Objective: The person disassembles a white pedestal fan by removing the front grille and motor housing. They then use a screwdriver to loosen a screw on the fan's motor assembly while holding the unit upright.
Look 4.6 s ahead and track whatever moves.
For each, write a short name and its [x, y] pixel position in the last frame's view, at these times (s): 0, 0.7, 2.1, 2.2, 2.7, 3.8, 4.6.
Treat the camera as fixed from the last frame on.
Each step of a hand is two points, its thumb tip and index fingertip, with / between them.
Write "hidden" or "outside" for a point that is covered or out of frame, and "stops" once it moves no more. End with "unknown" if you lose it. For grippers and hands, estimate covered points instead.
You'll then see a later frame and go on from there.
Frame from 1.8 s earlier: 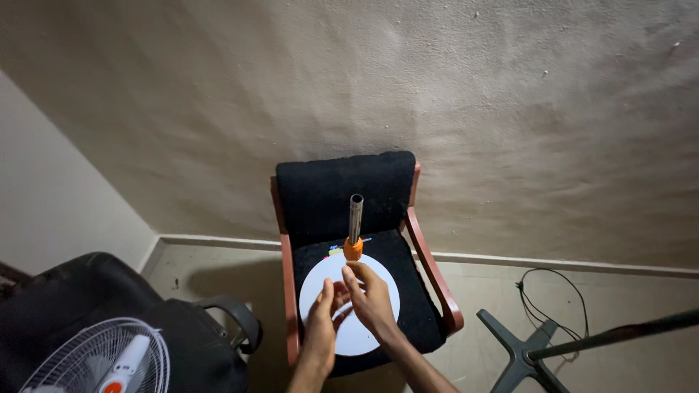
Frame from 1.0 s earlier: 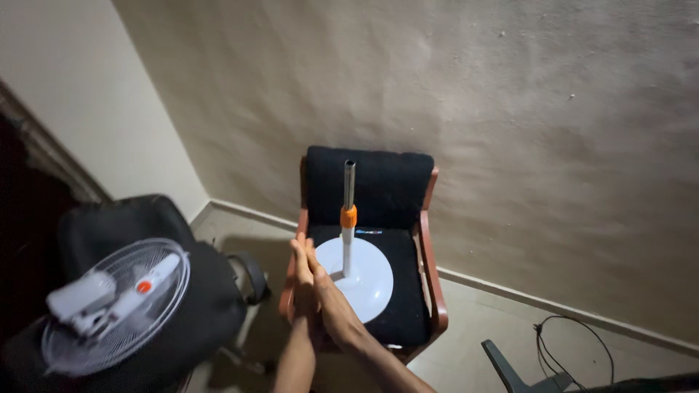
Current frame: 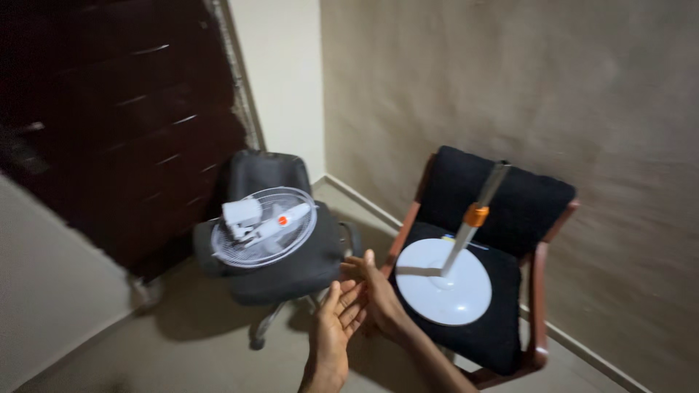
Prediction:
left hand: [333, 284]/[353, 281] [266, 292]/[269, 279] [174, 306]/[212, 286] [182, 298]/[217, 283] [208, 245]/[230, 241] [239, 224]/[247, 224] [243, 218]/[248, 218]
right hand: [372, 255]/[347, 261] [284, 270]/[247, 291] [285, 272]/[256, 288] [277, 268]/[252, 283] [253, 233]/[237, 246] [261, 219]/[250, 226] [275, 209]/[269, 217]

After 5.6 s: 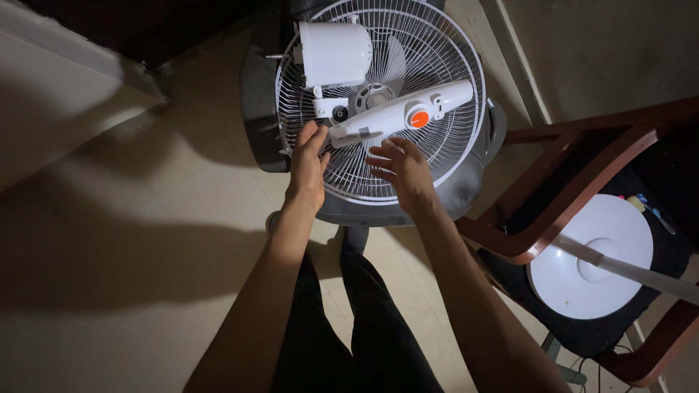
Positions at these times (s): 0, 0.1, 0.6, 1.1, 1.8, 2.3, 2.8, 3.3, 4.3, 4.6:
white fan motor and control column assembly: [374, 120] [374, 120] [377, 119] [376, 120] [374, 118] [383, 120] [389, 107] [375, 111] [375, 93] [369, 92]
left hand: [321, 129]/[316, 120] [321, 120]/[314, 115] [328, 108]/[312, 96] [337, 95]/[331, 103] [326, 78]/[328, 84] [329, 78]/[335, 77] [334, 70]/[336, 67] [329, 72]/[339, 71] [332, 52]/[330, 32] [329, 43]/[324, 24]
right hand: [390, 142]/[384, 141] [395, 131]/[388, 134] [402, 97]/[394, 121] [399, 104]/[401, 119] [408, 116]/[408, 119] [426, 139]/[427, 132] [429, 148]/[423, 140] [423, 154]/[423, 140] [521, 245]/[479, 194] [480, 278]/[453, 218]

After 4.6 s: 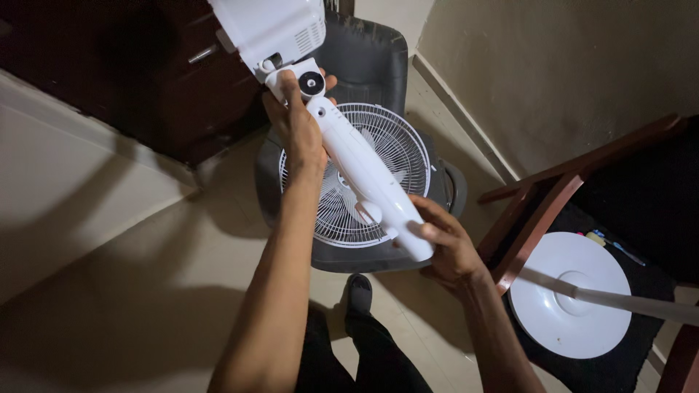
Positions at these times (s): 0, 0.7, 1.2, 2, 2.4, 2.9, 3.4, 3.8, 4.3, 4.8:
white fan motor and control column assembly: [335, 129] [347, 125] [383, 117] [409, 169] [448, 237] [605, 329] outside outside outside [688, 384]
left hand: [285, 73]/[287, 71] [298, 58]/[299, 56] [354, 56]/[333, 33] [399, 130]/[369, 72] [449, 187]/[426, 118] [608, 261]/[605, 197] outside outside [694, 240]/outside [697, 210]/[666, 159]
right hand: [423, 231]/[405, 201] [347, 155]/[362, 123] [377, 140]/[392, 87] [395, 189]/[439, 122] [445, 269]/[486, 199] [615, 377]/[654, 299] outside outside outside outside

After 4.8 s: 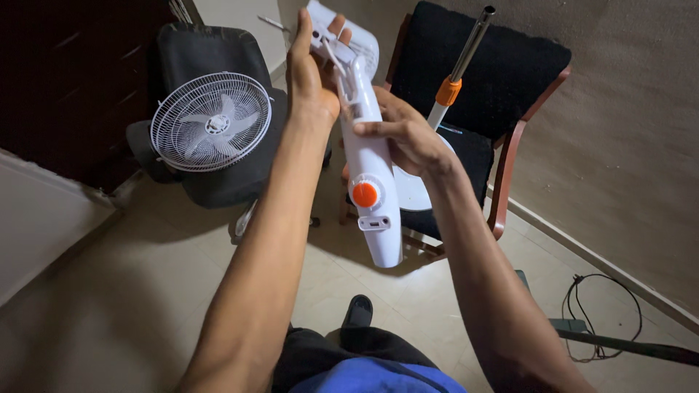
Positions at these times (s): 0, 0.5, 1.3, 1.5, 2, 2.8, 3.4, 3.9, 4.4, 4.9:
white fan motor and control column assembly: [363, 120] [364, 99] [348, 83] [363, 70] [388, 74] [380, 62] [369, 60] [367, 47] [359, 38] [362, 37]
left hand: [301, 16]/[313, 13] outside [322, 10]/[291, 12] [333, 5]/outside [369, 7]/[333, 1] [375, 1]/outside [354, 5]/outside outside outside outside
right hand: [360, 130]/[354, 101] [364, 114]/[365, 106] [346, 131]/[373, 97] [348, 112]/[375, 79] [377, 114]/[411, 80] [364, 108]/[403, 73] [352, 102]/[390, 72] [348, 88]/[381, 52] [343, 79]/[358, 51] [355, 66]/[353, 54]

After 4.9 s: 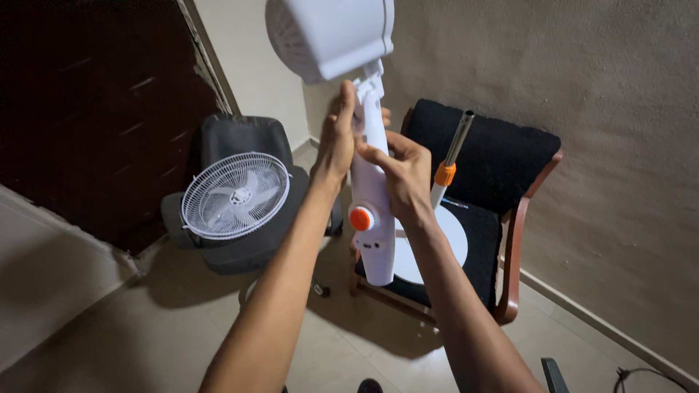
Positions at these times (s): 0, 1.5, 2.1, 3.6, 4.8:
white fan motor and control column assembly: [369, 126] [351, 121] [347, 132] [353, 132] [356, 108]
left hand: [341, 86]/[371, 93] [316, 60]/[370, 89] [336, 77]/[353, 109] [352, 71]/[338, 79] [338, 91]/[313, 67]
right hand: [363, 148]/[362, 138] [366, 59]/[358, 77] [356, 59]/[352, 87] [376, 82]/[362, 78] [356, 149]/[347, 124]

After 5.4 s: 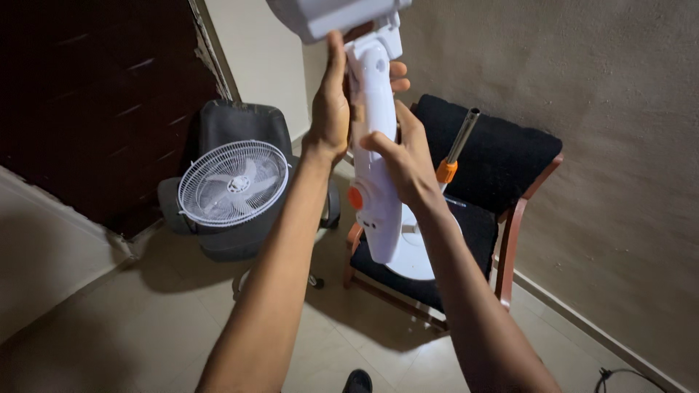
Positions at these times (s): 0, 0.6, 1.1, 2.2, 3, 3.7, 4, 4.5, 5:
white fan motor and control column assembly: [375, 96] [354, 137] [362, 164] [364, 142] [376, 147] [378, 143] [378, 145] [381, 149] [391, 139]
left hand: [326, 44]/[386, 45] [323, 90]/[364, 104] [333, 126]/[370, 133] [339, 97]/[376, 106] [368, 104]/[382, 108] [371, 101]/[357, 107] [368, 101]/[379, 110] [370, 106]/[382, 111] [380, 100]/[392, 106]
right hand: [367, 140]/[366, 115] [345, 175]/[361, 143] [349, 194]/[367, 172] [355, 169]/[362, 156] [369, 148]/[372, 154] [377, 135]/[378, 124] [377, 136]/[375, 136] [376, 137]/[378, 145] [383, 131]/[399, 123]

